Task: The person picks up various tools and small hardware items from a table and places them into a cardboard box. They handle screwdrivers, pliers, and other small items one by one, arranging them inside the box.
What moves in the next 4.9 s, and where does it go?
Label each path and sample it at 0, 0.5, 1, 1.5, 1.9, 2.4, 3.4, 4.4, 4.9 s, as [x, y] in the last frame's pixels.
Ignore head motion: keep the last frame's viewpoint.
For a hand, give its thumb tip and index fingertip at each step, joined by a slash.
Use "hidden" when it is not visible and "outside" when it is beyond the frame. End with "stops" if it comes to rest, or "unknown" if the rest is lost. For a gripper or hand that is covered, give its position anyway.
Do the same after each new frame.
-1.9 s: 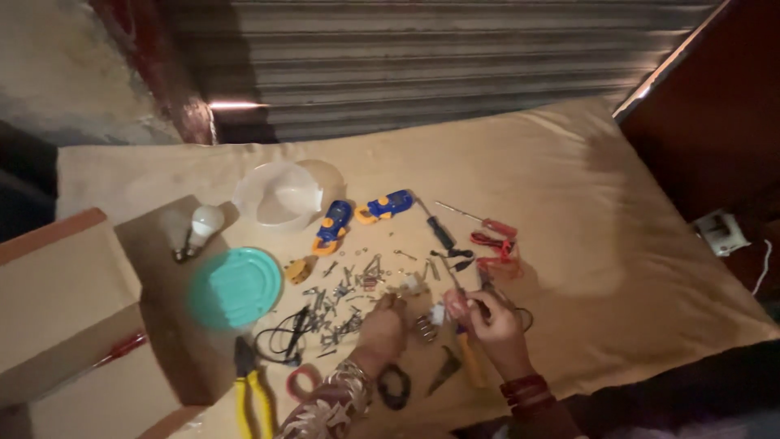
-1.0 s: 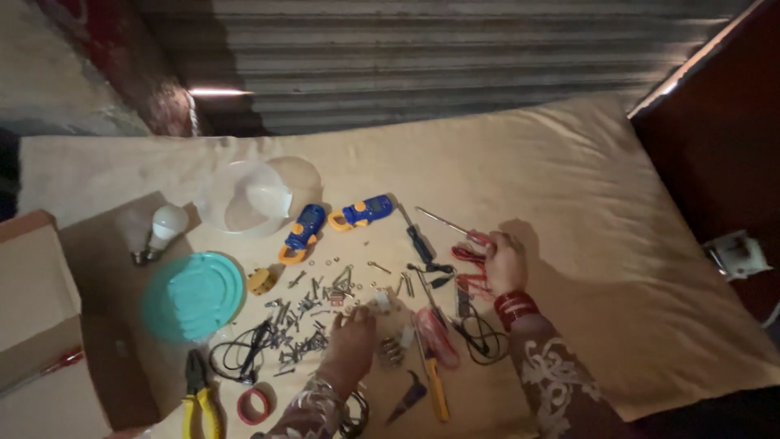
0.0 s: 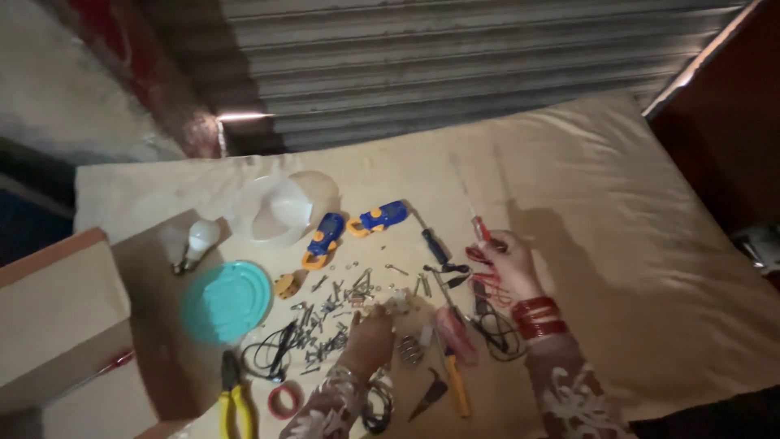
red-handled screwdriver: [474, 212] [456, 220] [344, 280] [184, 328] [46, 395] [46, 421] [103, 374] [82, 382] [81, 382]
left hand: [394, 342]/[389, 319] [392, 298]/[392, 285] [327, 283]/[323, 267] [177, 333]/[186, 328] [60, 386]/[74, 381] [81, 401]/[100, 390] [109, 375]/[114, 369] [125, 401]/[120, 378] [129, 399]/[124, 379]
right hand: [481, 243]/[482, 236] [480, 257]/[471, 253] [374, 298]/[369, 281] [215, 348]/[212, 324] [48, 416]/[30, 395] [60, 420]/[41, 412] [51, 431]/[57, 427] [62, 433]/[62, 424] [57, 434]/[57, 428]

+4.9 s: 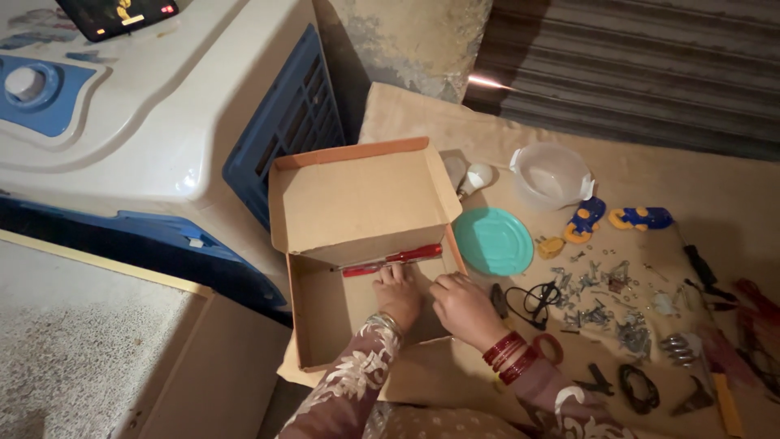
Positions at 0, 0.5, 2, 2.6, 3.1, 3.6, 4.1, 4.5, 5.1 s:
black-handled screwdriver: [695, 259] [695, 259] [695, 259] [695, 259] [695, 259] [695, 259] [695, 259] [702, 260] [706, 283]
left hand: [413, 297]/[405, 278] [413, 292]/[409, 265] [504, 289]/[504, 272] [587, 310]/[589, 283] [688, 338]/[680, 325] [660, 351]/[649, 316] [661, 344]/[648, 318] [656, 345]/[643, 315] [661, 351]/[649, 315]
right hand: [437, 302]/[437, 297] [439, 301]/[437, 296] [513, 277]/[505, 262] [594, 303]/[593, 284] [706, 328]/[699, 314] outside [758, 307]/[752, 293] [720, 294]/[715, 279] [746, 314]/[745, 308]

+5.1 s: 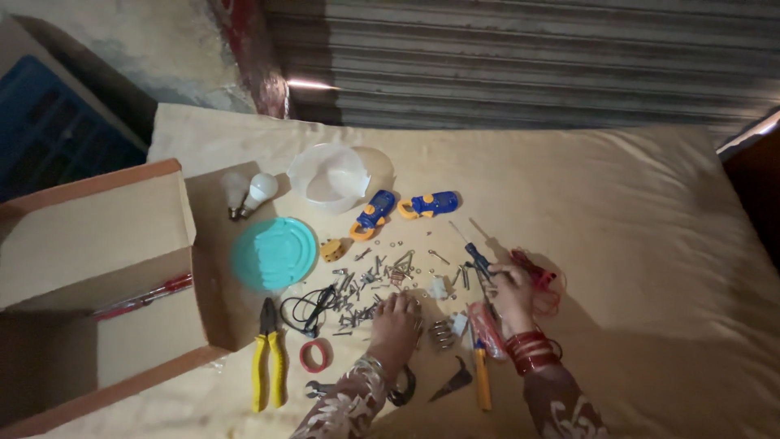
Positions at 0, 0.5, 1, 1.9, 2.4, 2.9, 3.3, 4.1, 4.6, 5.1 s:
black-handled screwdriver: [474, 252] [412, 263] [333, 269] [128, 320] [193, 294] [196, 289] [186, 289] [162, 293] stops
left hand: [420, 329]/[411, 297] [396, 274]/[395, 272] [318, 265]/[317, 263] [163, 313]/[172, 305] [188, 293]/[197, 283] [190, 284]/[200, 274] [186, 286]/[196, 277] [215, 279]/[221, 277] [287, 308]/[289, 299] [354, 349]/[359, 341]
right hand: [494, 277]/[492, 271] [444, 277]/[440, 270] [360, 284]/[352, 272] [119, 347]/[120, 330] [121, 357]/[146, 351] [117, 355]/[140, 354] [121, 353]/[142, 350] [211, 317]/[216, 307] [304, 346]/[305, 332] [382, 344]/[385, 340]

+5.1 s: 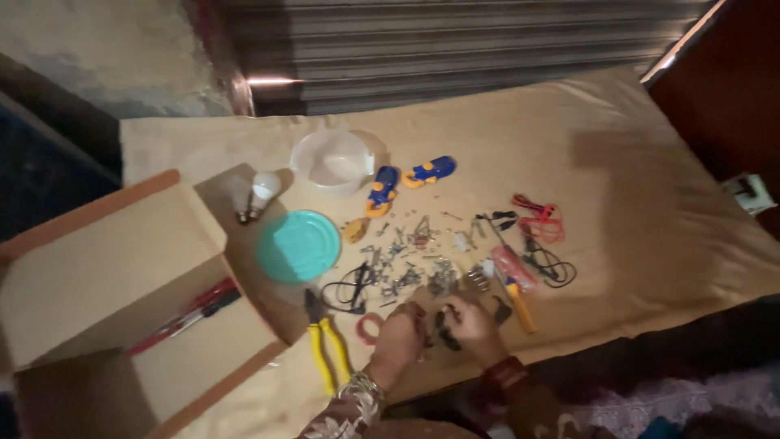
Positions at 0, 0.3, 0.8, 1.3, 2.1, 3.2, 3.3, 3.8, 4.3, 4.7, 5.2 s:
yellow-handled pliers: [323, 335] [323, 335] [323, 335] [323, 335] [322, 338] [355, 302] [358, 293] [258, 316] [165, 357] [184, 353] [184, 348]
left hand: [420, 321]/[421, 314] [454, 315]/[453, 290] [462, 323]/[459, 286] [465, 326]/[464, 292] [359, 323]/[327, 308] [369, 299]/[343, 293] [371, 289]/[346, 283] [272, 295]/[259, 295] [178, 336]/[198, 329] [195, 338]/[209, 331] [185, 336]/[191, 334]
right hand: [446, 311]/[445, 307] [503, 297]/[498, 286] [530, 298]/[530, 295] [521, 257]/[523, 255] [475, 272]/[468, 260] [424, 296]/[412, 282] [411, 296]/[396, 279] [302, 324]/[287, 292] [187, 352]/[151, 332] [218, 339]/[195, 330] [231, 336]/[204, 319]

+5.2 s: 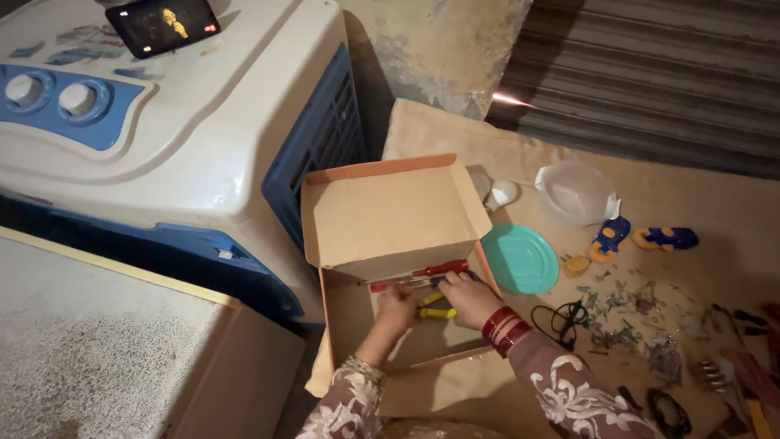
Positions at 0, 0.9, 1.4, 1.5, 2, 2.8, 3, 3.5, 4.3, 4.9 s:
left hand: [414, 295]/[413, 295] [428, 321]/[425, 307] [432, 329]/[425, 316] [431, 329]/[425, 317] [424, 319]/[419, 312] [453, 286]/[444, 256] [440, 287]/[432, 265] [411, 313]/[413, 298] [398, 298]/[400, 283] [396, 296]/[396, 282]
right hand: [461, 315]/[442, 290] [465, 314]/[467, 304] [463, 307]/[467, 293] [470, 305]/[472, 288] [491, 294]/[488, 272] [529, 275]/[533, 259] [537, 276]/[541, 263] [482, 301]/[477, 284] [486, 307]/[482, 287] [486, 306]/[482, 290]

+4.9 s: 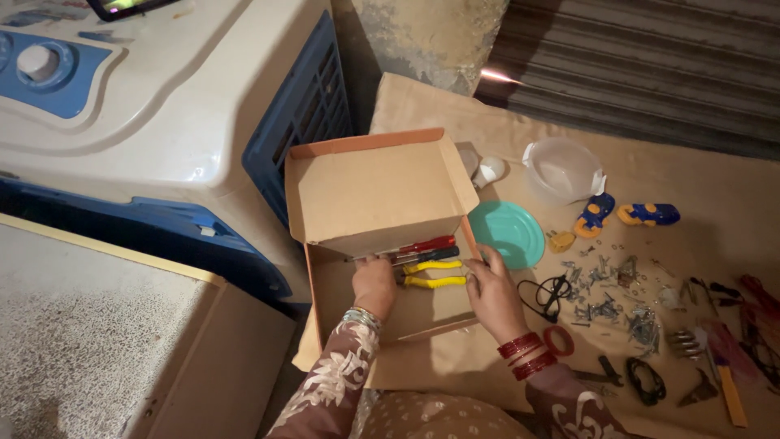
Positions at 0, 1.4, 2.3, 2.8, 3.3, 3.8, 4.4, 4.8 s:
orange and blue handled tool: [730, 389] [730, 389] [748, 393] [746, 369] [727, 366] [652, 343] [642, 345] [642, 345]
long thin metal file: [714, 311] [714, 311] [714, 311] [714, 311] [714, 311] [716, 320] [711, 311] [703, 274]
left hand: [382, 271]/[382, 258] [584, 294]/[584, 292] [652, 376]/[649, 357] [692, 369]/[687, 359] [704, 344]/[680, 342] [615, 327]/[601, 314] [584, 303]/[576, 297] [628, 302]/[623, 294]
right hand: [470, 277]/[467, 261] [627, 311]/[622, 298] [740, 398]/[743, 394] [728, 380]/[728, 370] [719, 371]/[713, 356] [727, 333]/[728, 334] [709, 323]/[718, 325] [728, 299]/[727, 280]

